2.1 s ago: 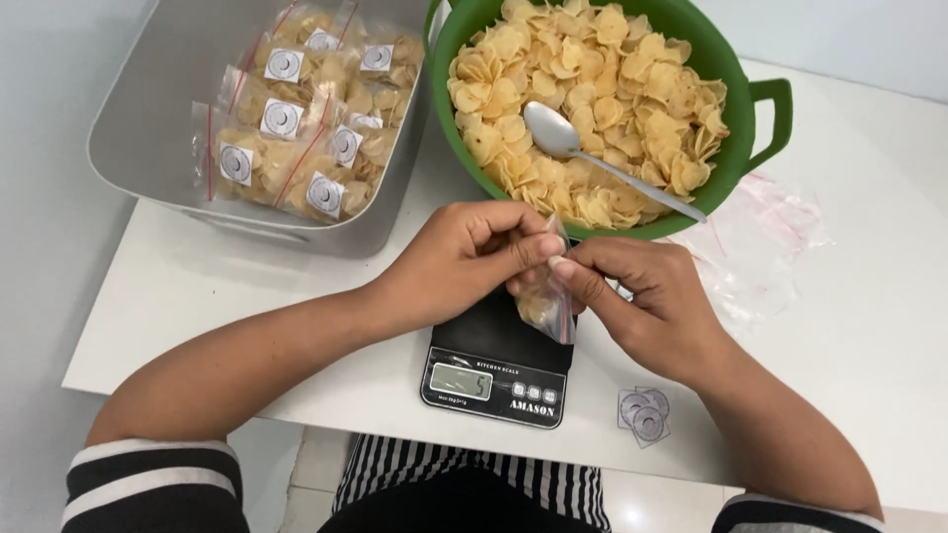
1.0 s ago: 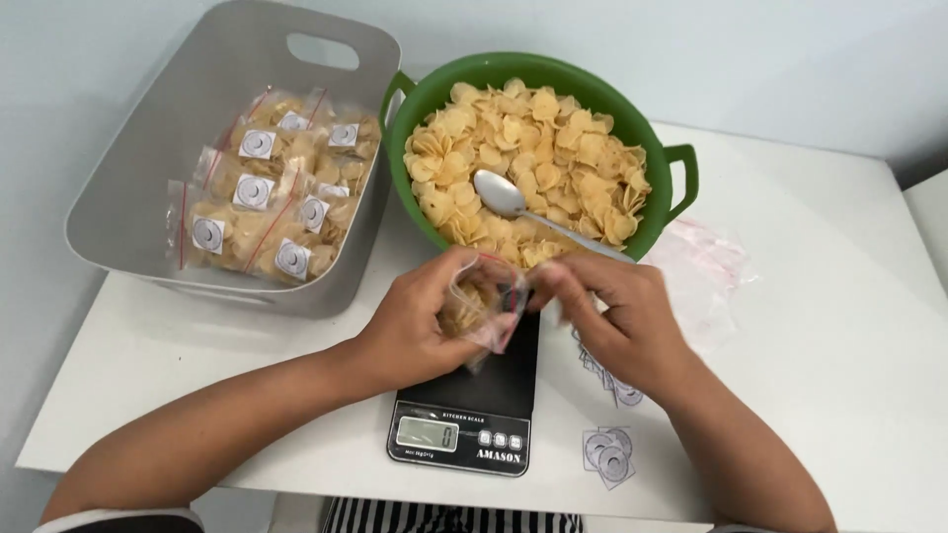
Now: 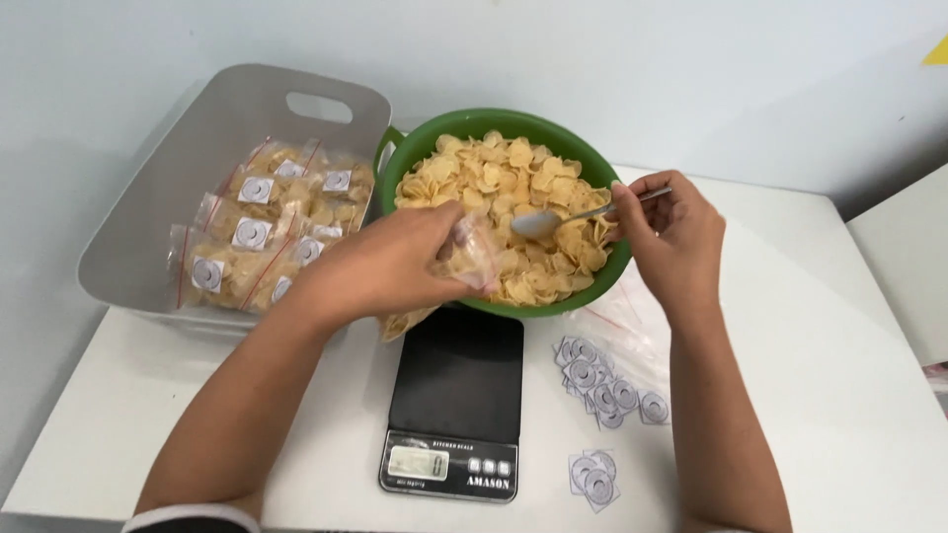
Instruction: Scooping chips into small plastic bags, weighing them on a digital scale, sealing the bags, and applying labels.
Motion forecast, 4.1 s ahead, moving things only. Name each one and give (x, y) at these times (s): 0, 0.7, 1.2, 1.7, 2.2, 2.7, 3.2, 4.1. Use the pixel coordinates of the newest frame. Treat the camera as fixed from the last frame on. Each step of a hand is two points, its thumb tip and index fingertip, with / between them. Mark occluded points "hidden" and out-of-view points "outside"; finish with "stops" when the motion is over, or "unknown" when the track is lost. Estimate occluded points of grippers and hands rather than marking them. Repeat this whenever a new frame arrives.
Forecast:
metal spoon: (581, 215) (567, 215) (586, 207) (594, 220) (578, 214) (589, 220) (557, 216) (560, 220)
right hand: (614, 190)/(625, 197) (612, 194)/(593, 205) (658, 180)/(635, 191) (685, 188)/(660, 207) (676, 207)/(643, 209) (646, 187)/(624, 203) (615, 199)/(592, 204) (616, 195)/(590, 203)

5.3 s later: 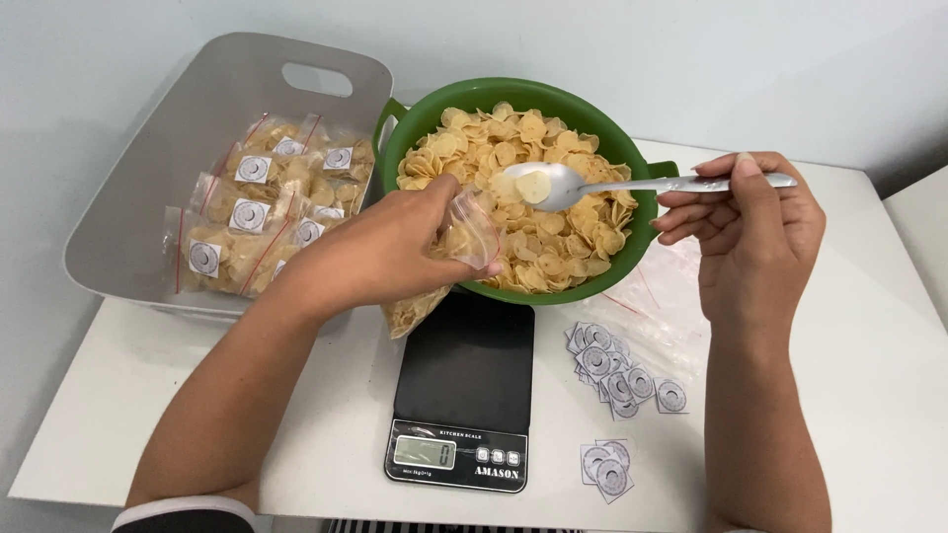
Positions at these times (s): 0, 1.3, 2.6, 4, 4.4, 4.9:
metal spoon: (630, 185) (576, 197) (605, 193) (626, 177) (586, 194) (581, 191)
left hand: (488, 277)/(458, 229) (491, 287)/(460, 247) (491, 286)/(455, 248) (490, 283)/(458, 236) stops
right hand: (739, 161)/(705, 180) (622, 172)/(600, 187) (679, 155)/(647, 176) (734, 162)/(692, 168) (639, 170)/(615, 182) (657, 161)/(628, 176)

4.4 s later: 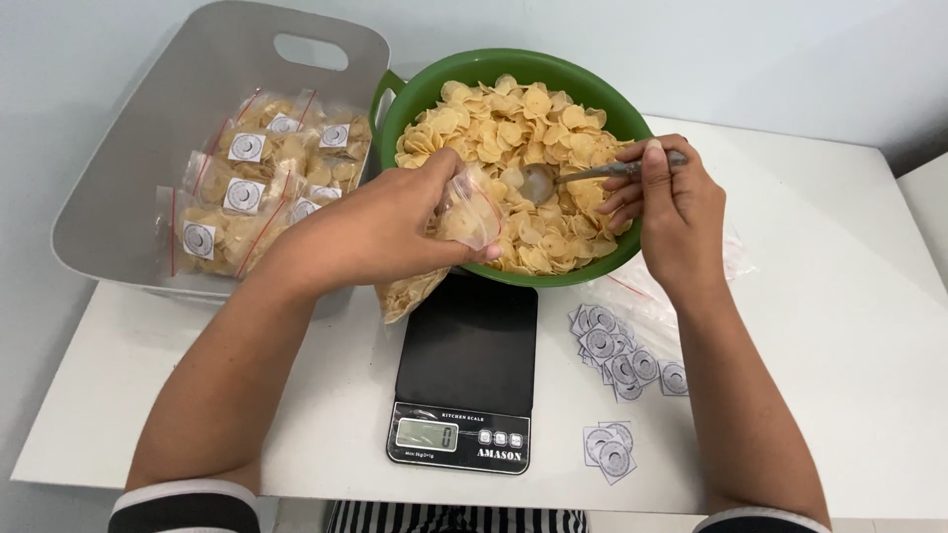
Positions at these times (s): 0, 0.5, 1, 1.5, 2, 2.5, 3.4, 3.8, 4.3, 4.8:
metal spoon: (595, 172) (589, 169) (623, 157) (656, 154) (594, 187) (596, 182) (637, 170) (586, 176) (571, 176) (575, 171)
left hand: (488, 261)/(456, 214) (486, 263)/(454, 214) (492, 258)/(461, 205) (499, 256)/(456, 210) (494, 261)/(458, 215) (499, 261)/(457, 214) (501, 254)/(455, 210) (497, 255)/(450, 211) (494, 251)/(457, 210) (491, 243)/(451, 190)
right hand: (652, 146)/(626, 159) (671, 136)/(639, 153) (729, 127)/(689, 145) (792, 146)/(735, 150) (665, 146)/(631, 167) (685, 137)/(651, 159) (724, 136)/(684, 152) (660, 143)/(633, 162) (633, 149)/(603, 163) (652, 147)/(617, 157)

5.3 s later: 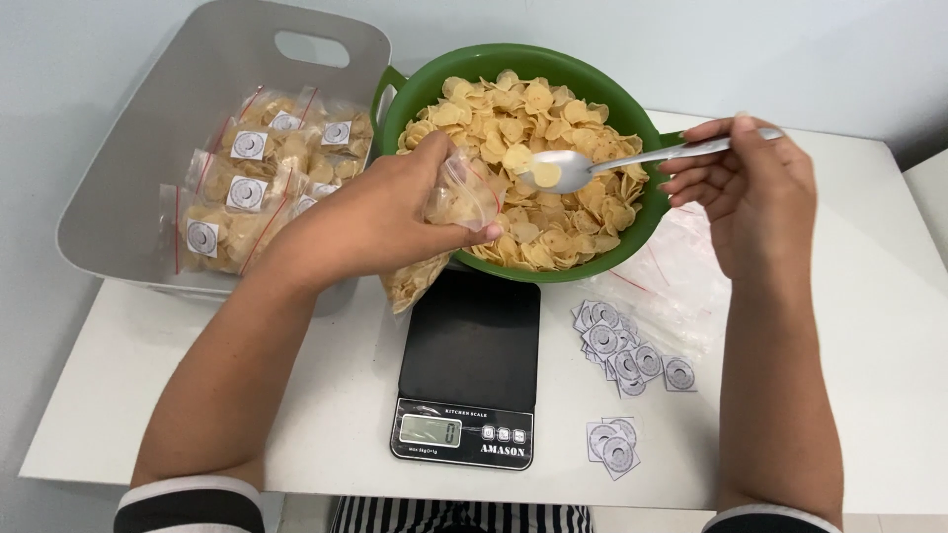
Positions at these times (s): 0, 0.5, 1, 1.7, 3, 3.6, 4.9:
small clear zip bag of chips: (446, 227) (451, 239) (452, 241) (450, 231) (485, 347) (480, 344) (478, 331)
metal spoon: (634, 158) (624, 185) (634, 185) (576, 193) (559, 227) stops
left hand: (494, 239)/(458, 191) (490, 260)/(475, 197) (498, 265)/(484, 201) (486, 261)/(474, 194) (452, 300)/(449, 294) (420, 332)/(434, 293) (432, 320)/(429, 280)
right hand: (738, 118)/(691, 140) (746, 129)/(691, 159) (775, 122)/(709, 154) (634, 188)/(618, 193) (545, 315)/(522, 298) (556, 355)/(534, 313) (507, 373)/(524, 323)

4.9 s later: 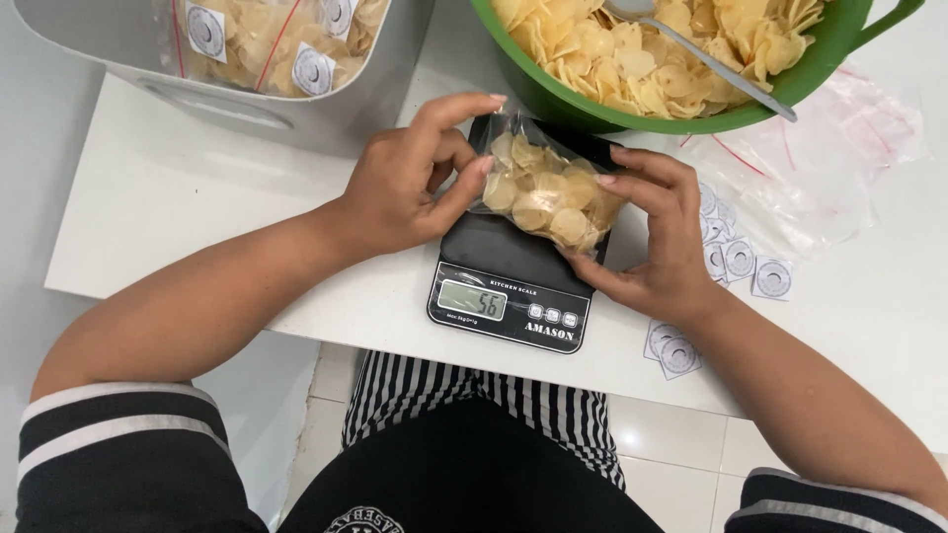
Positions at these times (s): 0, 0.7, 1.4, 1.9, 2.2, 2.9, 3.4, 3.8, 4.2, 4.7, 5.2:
small clear zip bag of chips: (545, 185) (540, 189) (538, 192) (538, 192) (538, 192) (522, 197) (563, 201) (556, 200) (543, 186) (530, 185) (530, 181)
left hand: (487, 164)/(492, 105) (477, 166)/(478, 120) (450, 160)/(473, 113) (461, 172)/(485, 124) (473, 180)/(480, 109) (491, 179)/(491, 133) (572, 225)/(557, 56) (571, 214)/(580, 168) (559, 194)/(559, 151) (548, 192)/(555, 141) (548, 207)/(547, 138)
right hand: (568, 245)/(608, 181) (566, 243)/(605, 185) (648, 189)/(659, 150) (641, 192)/(645, 160) (641, 191)/(645, 160) (599, 214)/(610, 145) (605, 185)/(616, 168) (613, 228)/(631, 175) (594, 195)/(600, 191) (577, 154)/(587, 150) (589, 158)/(597, 143)

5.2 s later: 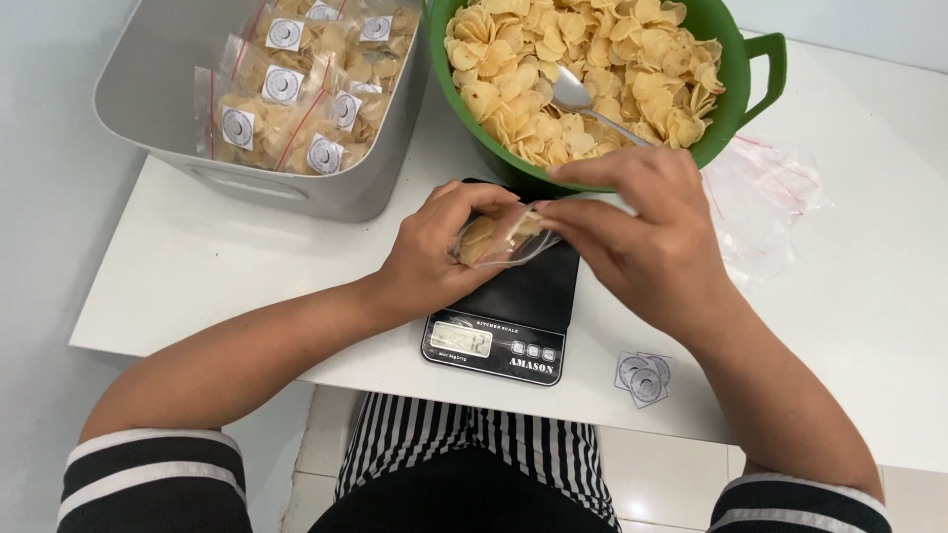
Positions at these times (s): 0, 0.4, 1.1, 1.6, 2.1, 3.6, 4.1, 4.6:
small clear zip bag of chips: (501, 237) (498, 227) (511, 237) (509, 258) (511, 254) (515, 235) (512, 241) (509, 250)
left hand: (516, 256)/(512, 204) (514, 239)/(514, 201) (504, 219)/(514, 193) (478, 204)/(441, 223) (461, 240)/(464, 218) (465, 200)/(447, 183) (461, 202)/(448, 186) (453, 198)/(453, 182)
right hand: (542, 217)/(547, 206) (621, 112)/(626, 71) (514, 301)/(509, 186) (568, 276)/(561, 231) (578, 265)/(566, 233) (549, 277)/(587, 227) (544, 286)/(578, 235) (611, 266)/(596, 214)

